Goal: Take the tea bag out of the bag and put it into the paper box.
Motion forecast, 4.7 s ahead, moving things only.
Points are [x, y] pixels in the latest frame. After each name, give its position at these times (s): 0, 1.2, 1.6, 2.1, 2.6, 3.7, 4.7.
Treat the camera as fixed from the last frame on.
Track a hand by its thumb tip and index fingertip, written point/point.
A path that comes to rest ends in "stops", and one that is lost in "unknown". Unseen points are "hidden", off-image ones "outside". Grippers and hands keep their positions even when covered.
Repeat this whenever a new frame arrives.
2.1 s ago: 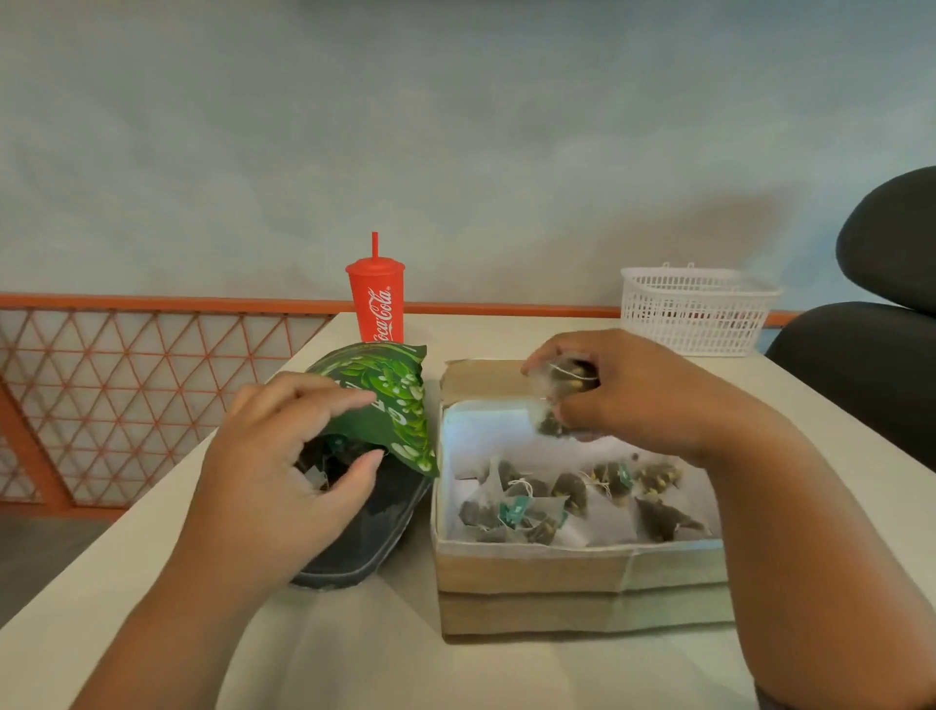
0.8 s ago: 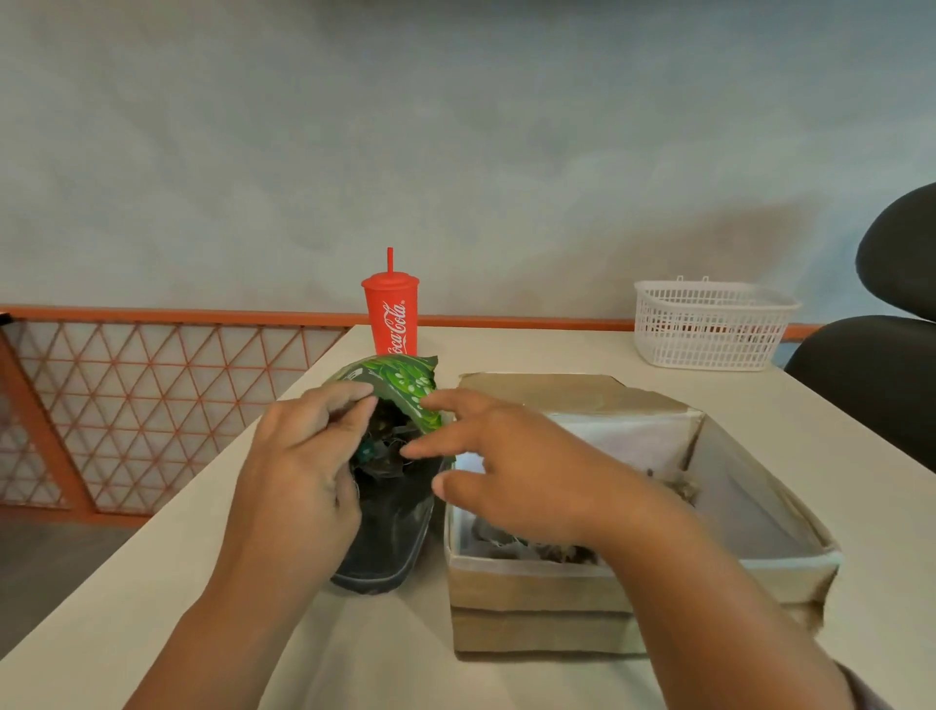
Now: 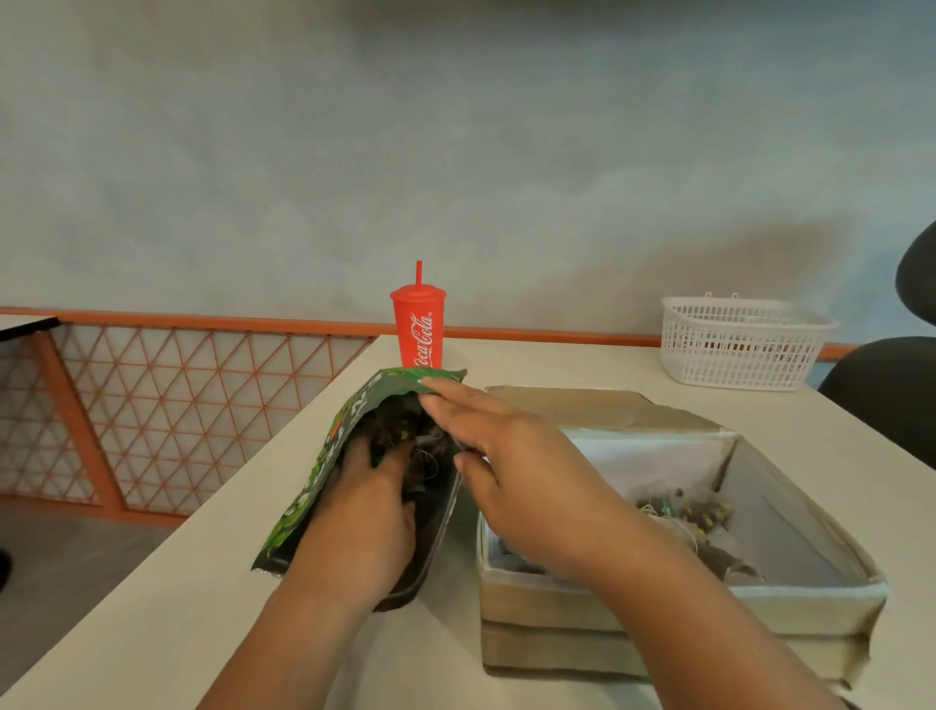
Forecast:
green tea pouch: [373, 461] [377, 454] [412, 438] [389, 462] [389, 462] [389, 462] [438, 451]
pyramid tea bag: hidden [429, 456] [454, 460] [447, 444] [463, 450] [578, 392] hidden
left hand: [414, 477]/[415, 412] [399, 493]/[425, 475] [432, 463]/[468, 453] [428, 455]/[451, 432] [450, 461]/[472, 435] [369, 461]/[396, 403] [367, 459]/[385, 402]
right hand: [451, 443]/[405, 380] [470, 431]/[428, 369] [487, 427]/[453, 363] [476, 450]/[444, 362] [451, 479]/[424, 422] [580, 403]/[563, 365] [625, 423]/[595, 410]

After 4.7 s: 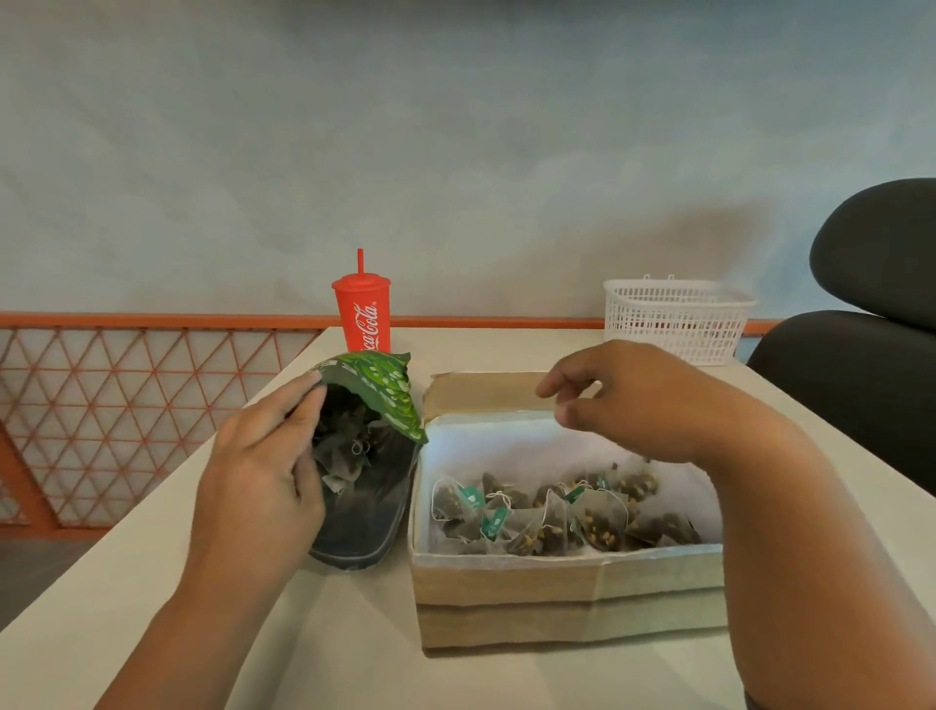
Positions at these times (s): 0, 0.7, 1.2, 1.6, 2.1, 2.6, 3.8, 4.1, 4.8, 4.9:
green tea pouch: [361, 439] [325, 432] [304, 452] [304, 456] [324, 438] [312, 457] [312, 457] [312, 457] [332, 470] [326, 471]
pyramid tea bag with white tag: hidden hidden hidden hidden [384, 470] [374, 455] [525, 416] [590, 493] hidden hidden
left hand: [297, 453]/[314, 393] [350, 432]/[354, 394] [347, 474]/[354, 443] [338, 481]/[341, 467] [368, 454]/[393, 434] [357, 429]/[371, 416] [346, 438]/[340, 408] [330, 492]/[356, 421] [294, 432]/[307, 402] [297, 430]/[308, 401]
right hand: [551, 401]/[524, 390] [398, 433]/[354, 357] [383, 460]/[319, 382] [395, 452]/[329, 379] [416, 440]/[359, 373] [387, 449]/[356, 405] [508, 374]/[508, 380] [589, 456]/[556, 446] [381, 482]/[342, 474] [367, 497]/[316, 463]

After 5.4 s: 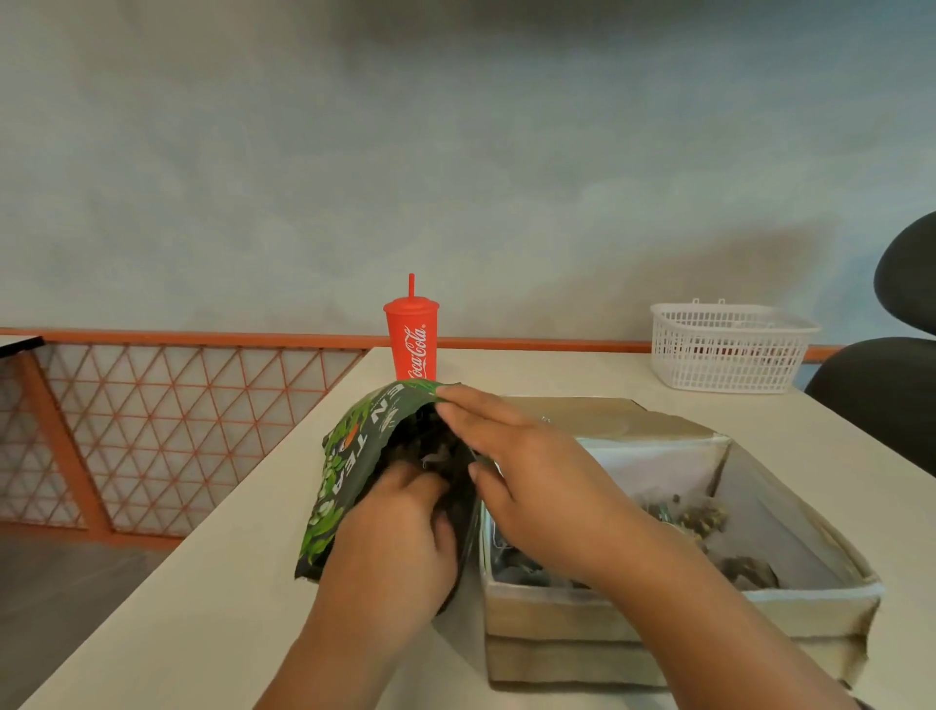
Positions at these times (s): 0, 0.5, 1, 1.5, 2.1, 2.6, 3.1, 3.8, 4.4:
green tea pouch: [380, 466] [363, 489] [378, 471] [404, 482] [404, 482] [404, 482] [407, 494] [394, 461] [361, 485]
pyramid tea bag with white tag: hidden hidden [440, 486] [445, 478] [556, 444] [613, 570] stops
left hand: [444, 494]/[459, 475] [395, 526]/[401, 491] [412, 500]/[441, 484] [417, 467]/[442, 458] [397, 467]/[413, 436] [345, 476]/[388, 432] [358, 455]/[378, 453] [456, 500]/[465, 489] [386, 519]/[389, 489]
right hand: [466, 454]/[419, 392] [442, 472]/[383, 406] [467, 456]/[410, 393] [445, 466]/[421, 427] [543, 394]/[560, 416] [620, 487]/[605, 496] [458, 490]/[422, 488] [477, 460]/[414, 382] [433, 483]/[379, 400]

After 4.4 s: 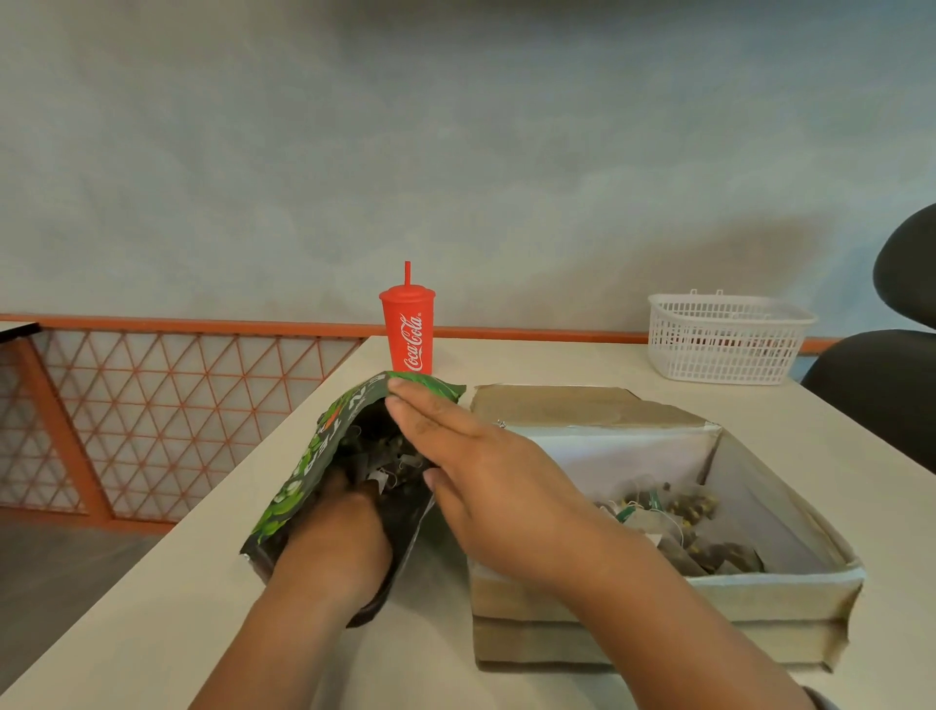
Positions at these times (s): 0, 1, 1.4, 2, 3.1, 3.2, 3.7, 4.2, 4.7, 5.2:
green tea pouch: [351, 468] [392, 457] [392, 457] [392, 457] [410, 470] [413, 471] [396, 465] [333, 505] [235, 596] [223, 678]
pyramid tea bag: hidden [434, 469] [459, 468] [549, 422] hidden hidden hidden hidden hidden hidden
left hand: [377, 504]/[382, 474] [432, 450]/[455, 439] [444, 459]/[467, 427] [383, 434]/[395, 420] [365, 467]/[387, 390] [368, 450]/[389, 388] [324, 410]/[344, 390] [330, 438]/[341, 437] [225, 596]/[236, 542] [288, 623]/[264, 559]
right hand: [421, 466]/[368, 384] [438, 469]/[400, 431] [447, 436]/[453, 452] [538, 391]/[522, 383] [440, 464]/[409, 461] [438, 462]/[399, 423] [461, 435]/[429, 367] [429, 481]/[375, 400] outside/[312, 464] [396, 683]/outside

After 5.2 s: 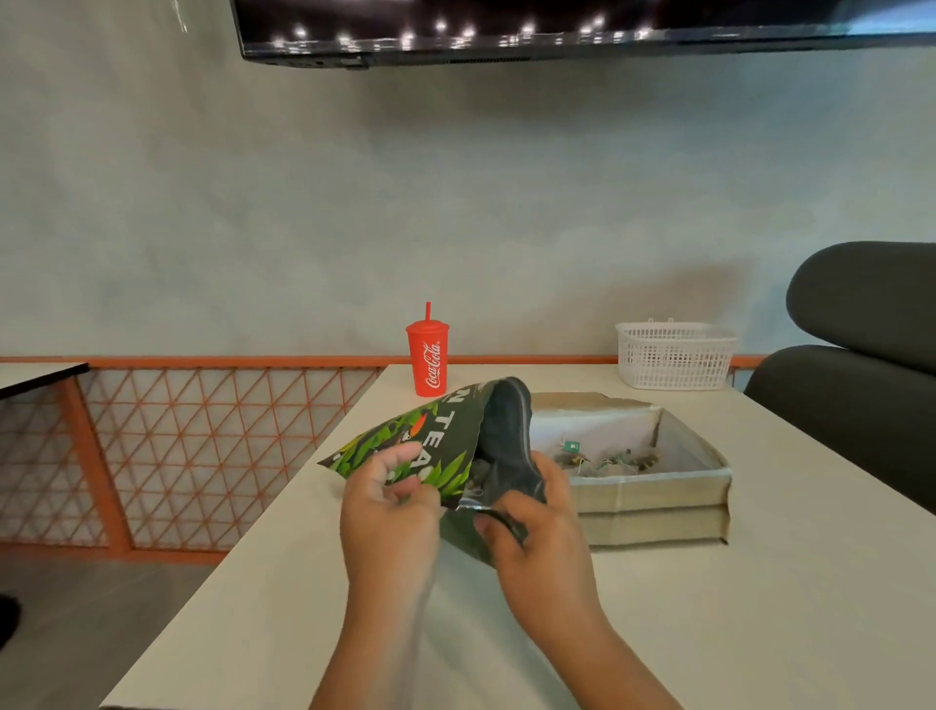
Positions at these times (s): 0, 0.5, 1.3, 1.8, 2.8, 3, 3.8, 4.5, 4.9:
green tea pouch: [439, 454] [435, 476] [520, 376] [582, 323] [613, 311] [606, 317] [522, 340] [418, 406] [397, 430]
left hand: [424, 484]/[421, 441] [327, 480]/[351, 497] [348, 379]/[353, 380] [426, 253]/[430, 256] [479, 204]/[480, 203] [469, 214]/[472, 210] [361, 294]/[371, 298] [368, 381]/[404, 382] [367, 443]/[387, 448]
right hand: [478, 518]/[469, 524] [545, 465]/[526, 466] [699, 340]/[650, 323] [729, 326]/[661, 326] [708, 364]/[682, 346] [704, 365]/[679, 349] [632, 315]/[597, 327] [466, 379]/[461, 399] [441, 412]/[439, 410]

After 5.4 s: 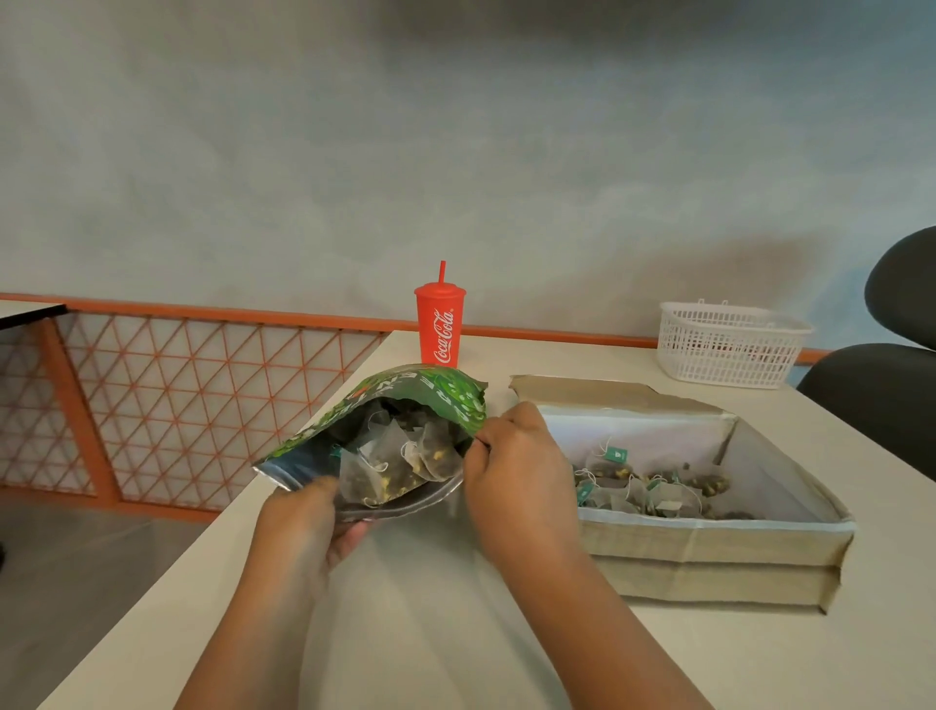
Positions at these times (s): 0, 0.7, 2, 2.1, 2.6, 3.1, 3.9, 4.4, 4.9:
green tea pouch: [388, 439] [406, 466] [431, 462] stops
pyramid tea bag with green tag: hidden hidden [534, 506] [588, 464] [610, 424] hidden hidden hidden hidden
pyramid tea bag: hidden hidden hidden hidden hidden [475, 519] [632, 401] hidden hidden
pyramid tea bag: hidden hidden hidden hidden hidden hidden hidden [477, 563] [570, 480]
left hand: [341, 482]/[347, 491] [370, 524]/[368, 548] [485, 526]/[476, 491] [448, 532]/[457, 500] [441, 543]/[456, 524] [447, 500]/[476, 492] [472, 549]/[470, 541] [464, 544]/[487, 566] [577, 476]/[553, 463]
right hand: [484, 427]/[477, 431] [449, 426]/[428, 403] [553, 472]/[554, 483] [600, 425]/[601, 437] [621, 392]/[618, 407] [556, 379]/[547, 364] [642, 380]/[642, 385] [616, 384]/[606, 369] [578, 459]/[564, 446]

